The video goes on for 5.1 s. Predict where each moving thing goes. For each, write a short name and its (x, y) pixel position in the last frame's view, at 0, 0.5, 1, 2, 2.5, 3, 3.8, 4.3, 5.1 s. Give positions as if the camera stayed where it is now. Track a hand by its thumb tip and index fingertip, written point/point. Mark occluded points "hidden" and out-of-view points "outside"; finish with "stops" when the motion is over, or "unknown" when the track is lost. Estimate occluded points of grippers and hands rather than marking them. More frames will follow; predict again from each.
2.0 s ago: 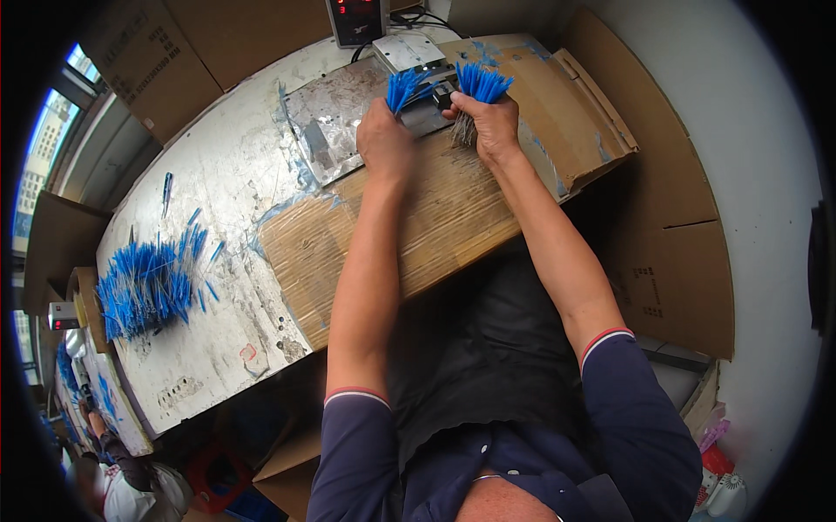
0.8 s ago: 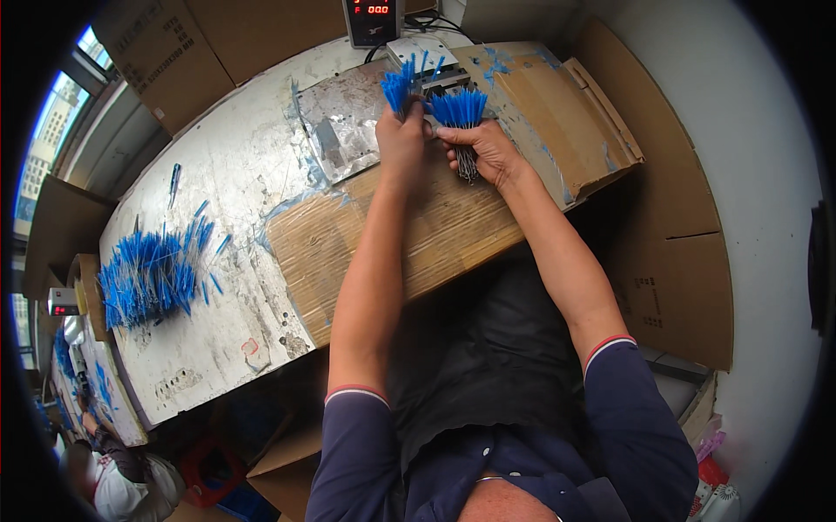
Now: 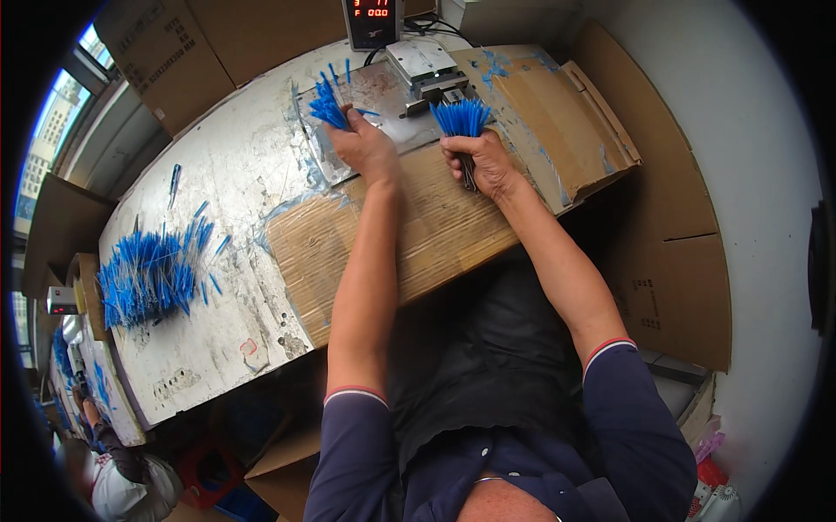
bundle of blue-tipped metal pins: (330, 108) (400, 93) (373, 99) (416, 100) (403, 95) (400, 92) (386, 93) (389, 94) (425, 103)
bundle of blue-tipped metal pins: (462, 127) (457, 118) (473, 104) (478, 113) (481, 113) (465, 109) (471, 109) (470, 106) (481, 115)
left hand: (355, 110)/(349, 107) (407, 108)/(403, 100) (386, 108)/(385, 104) (406, 123)/(407, 110) (394, 122)/(392, 107) (395, 116)/(392, 99) (393, 108)/(392, 101) (387, 110)/(382, 104) (408, 123)/(408, 115)
right hand: (444, 139)/(448, 141) (435, 133)/(440, 128) (449, 116)/(456, 116) (461, 120)/(464, 122) (460, 120)/(462, 122) (452, 119)/(455, 122) (451, 117)/(456, 121) (449, 115)/(454, 120) (460, 124)/(461, 130)

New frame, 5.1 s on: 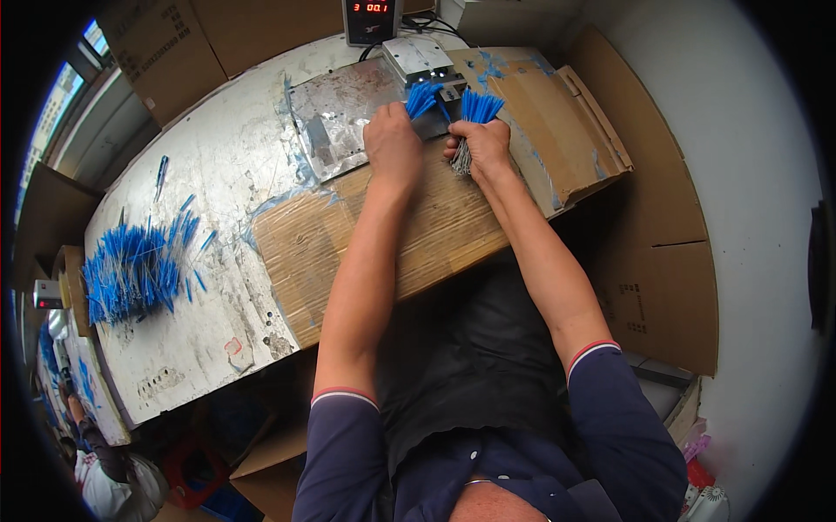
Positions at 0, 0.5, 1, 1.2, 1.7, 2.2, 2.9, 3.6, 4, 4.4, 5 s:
bundle of blue-tipped metal pins: (419, 102) (396, 93) (415, 98) (416, 100) (407, 96) (394, 92) (409, 97) (415, 100) (397, 93) (414, 98) (419, 103)
left hand: (401, 121)/(402, 113) (386, 114)/(384, 107) (400, 121)/(399, 111) (400, 122)/(400, 113) (395, 120)/(393, 113) (388, 116)/(382, 106) (399, 118)/(394, 109) (394, 121)/(395, 115) (386, 115)/(385, 105) (400, 119)/(399, 111) (401, 121)/(402, 115)
right hand: (453, 124)/(455, 130) (443, 117)/(446, 122) (448, 114)/(453, 116) (447, 118)/(454, 119) (452, 120)/(456, 117) (442, 119)/(447, 121) (449, 116)/(453, 116) (446, 125)/(451, 126) (444, 118)/(445, 121) (454, 112)/(455, 110) (444, 117)/(450, 118)

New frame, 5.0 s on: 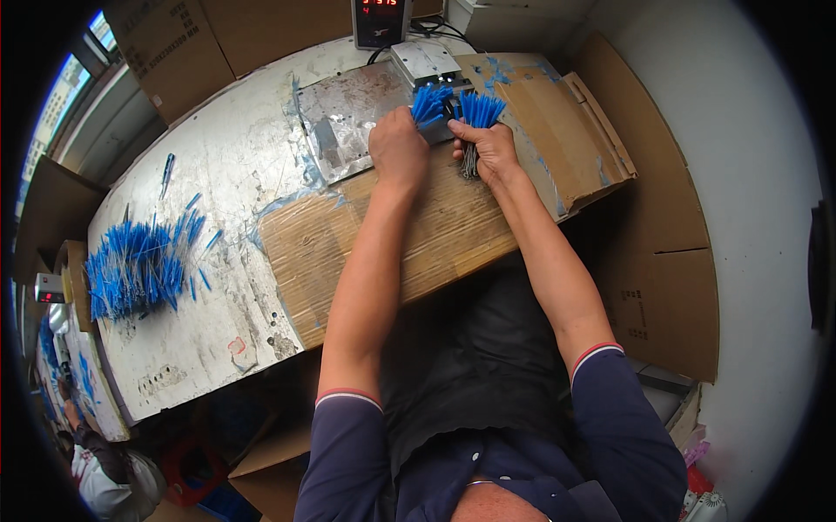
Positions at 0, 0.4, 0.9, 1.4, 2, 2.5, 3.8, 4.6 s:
bundle of blue-tipped metal pins: (427, 107) (410, 98) (404, 95) (419, 102) (426, 104) (410, 96) (376, 94) (422, 100)
bundle of blue-tipped metal pins: (478, 119) (476, 117) (477, 108) (478, 116) (481, 119) (449, 123) (473, 116) (484, 116)
left hand: (409, 124)/(409, 119) (399, 120)/(398, 114) (396, 120)/(394, 109) (404, 123)/(402, 116) (406, 123)/(406, 115) (416, 107)/(410, 101) (388, 107)/(386, 102) (408, 124)/(408, 113)
right hand: (451, 122)/(458, 123) (451, 125)/(458, 122) (450, 116)/(458, 116) (460, 119)/(459, 118) (458, 123)/(461, 123) (429, 136)/(436, 131) (450, 128)/(459, 130) (462, 119)/(470, 116)

